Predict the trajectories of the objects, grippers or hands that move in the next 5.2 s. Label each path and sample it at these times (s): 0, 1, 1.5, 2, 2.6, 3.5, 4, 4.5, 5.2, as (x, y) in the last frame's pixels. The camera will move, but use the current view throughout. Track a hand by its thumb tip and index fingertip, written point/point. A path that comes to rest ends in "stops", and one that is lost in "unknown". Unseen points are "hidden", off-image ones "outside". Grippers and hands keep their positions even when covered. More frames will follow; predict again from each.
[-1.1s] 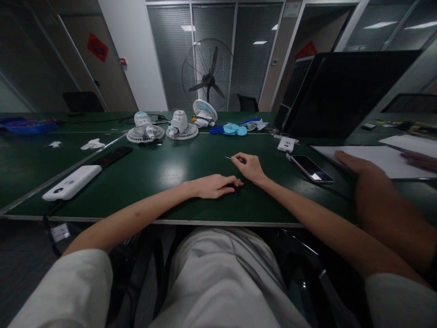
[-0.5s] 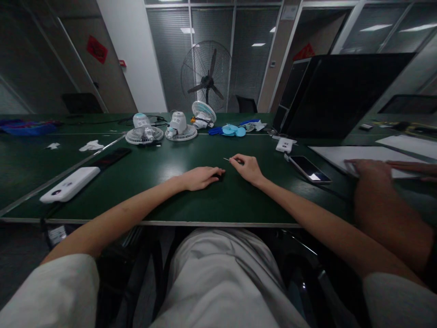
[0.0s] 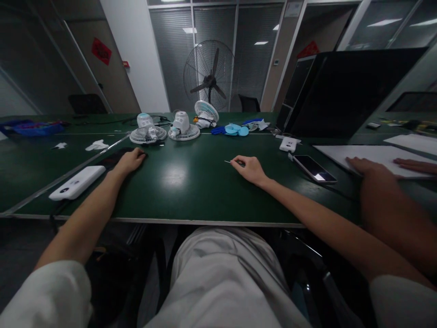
small screwdriver with dark handle: (236, 162) (229, 172) stops
small black plastic device: (144, 156) (145, 155) (145, 155) (145, 155) (143, 157) (143, 156) (180, 164) (213, 169) (212, 169)
left hand: (144, 156)/(142, 154) (137, 157)/(140, 153) (136, 153)/(135, 152) (142, 152)/(141, 149) (146, 154)/(143, 154) (145, 155)/(142, 156) (186, 160)/(183, 161) (216, 171)/(223, 169) (217, 171)/(220, 170)
right hand: (232, 163)/(231, 164) (226, 174)/(224, 172) stops

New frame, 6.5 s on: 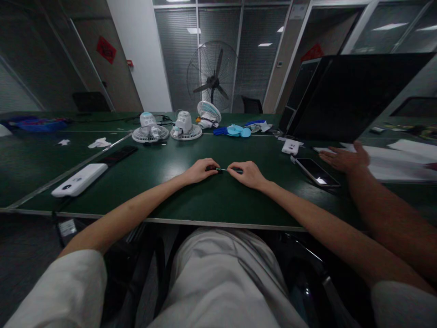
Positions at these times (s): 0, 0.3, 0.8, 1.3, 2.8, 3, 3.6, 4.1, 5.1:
small black plastic device: (213, 169) (213, 169) (214, 169) (214, 169) hidden hidden (170, 155) (219, 168) (218, 167)
left hand: (218, 173)/(220, 171) (218, 173)/(221, 171) (218, 173)/(221, 171) (218, 173)/(221, 170) (139, 155)/(133, 155) (139, 154)/(133, 154) (174, 154)/(173, 152) (225, 171)/(227, 170) (223, 171)/(226, 168)

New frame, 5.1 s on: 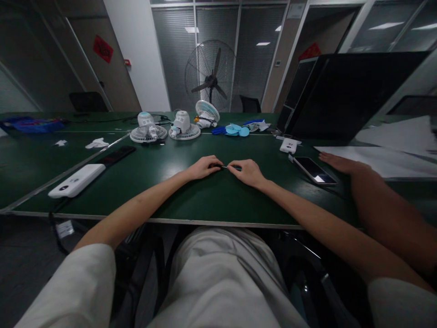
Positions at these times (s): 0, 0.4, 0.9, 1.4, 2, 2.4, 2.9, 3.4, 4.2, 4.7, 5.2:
small screwdriver with dark handle: (233, 167) (237, 161) (240, 158) (239, 160) stops
small black plastic device: (216, 166) (217, 165) (224, 168) (160, 157) (139, 154) (139, 154) (139, 154) (139, 154) (139, 155) (139, 155) (148, 156)
left hand: (221, 170)/(224, 168) (220, 169)/(225, 165) (227, 172)/(232, 170) (162, 157)/(163, 153) (135, 159)/(137, 153) (131, 156)/(133, 153) (135, 152)/(135, 149) unknown
right hand: (229, 168)/(228, 168) (234, 161)/(233, 162) (236, 157)/(235, 160) (234, 159)/(234, 162) (234, 160)/(233, 162) stops

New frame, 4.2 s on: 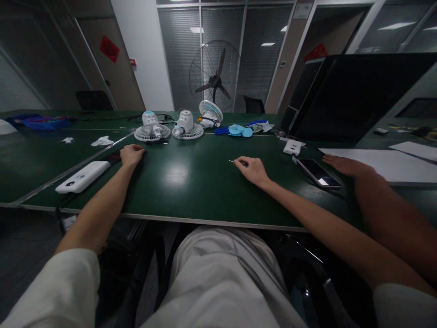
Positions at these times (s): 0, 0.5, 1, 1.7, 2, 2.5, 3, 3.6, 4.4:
small black plastic device: (143, 153) (143, 153) (152, 155) (220, 164) (219, 164) (219, 165) (218, 164) (220, 164) (232, 177)
left hand: (144, 152)/(142, 150) (145, 151)/(142, 152) (162, 151)/(155, 152) (228, 170)/(227, 169) (226, 170)/(226, 169) (225, 171)/(226, 167) (224, 170)/(225, 167) (225, 171)/(227, 165) (233, 182)/(236, 180)

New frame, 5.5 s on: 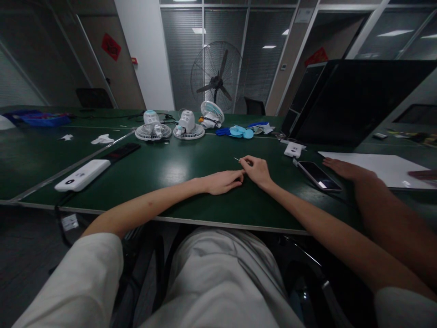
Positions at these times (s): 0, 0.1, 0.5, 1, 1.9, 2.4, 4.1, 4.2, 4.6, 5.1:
small screwdriver with dark handle: (245, 161) (246, 161) (246, 161) (246, 160) (244, 162) (240, 166) stops
small black plastic device: (238, 179) (238, 179) (238, 177) (201, 160) (156, 152) stops
left hand: (242, 185)/(244, 184) (242, 185)/(244, 184) (242, 182)/(240, 184) (203, 162)/(204, 161) (150, 151)/(153, 145) (148, 152)/(152, 151) (150, 145)/(151, 144) stops
right hand: (242, 160)/(240, 163) (242, 160)/(241, 163) (243, 158)/(242, 161) (242, 160)/(240, 162) (240, 161)/(239, 164) (236, 167)/(235, 168) stops

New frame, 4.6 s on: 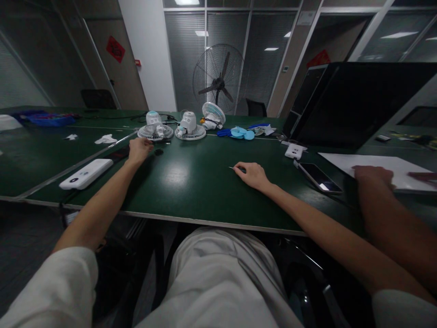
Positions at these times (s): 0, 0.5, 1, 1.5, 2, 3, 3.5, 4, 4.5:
small black plastic device: (158, 152) (158, 152) (158, 152) (158, 152) (158, 152) (222, 166) stops

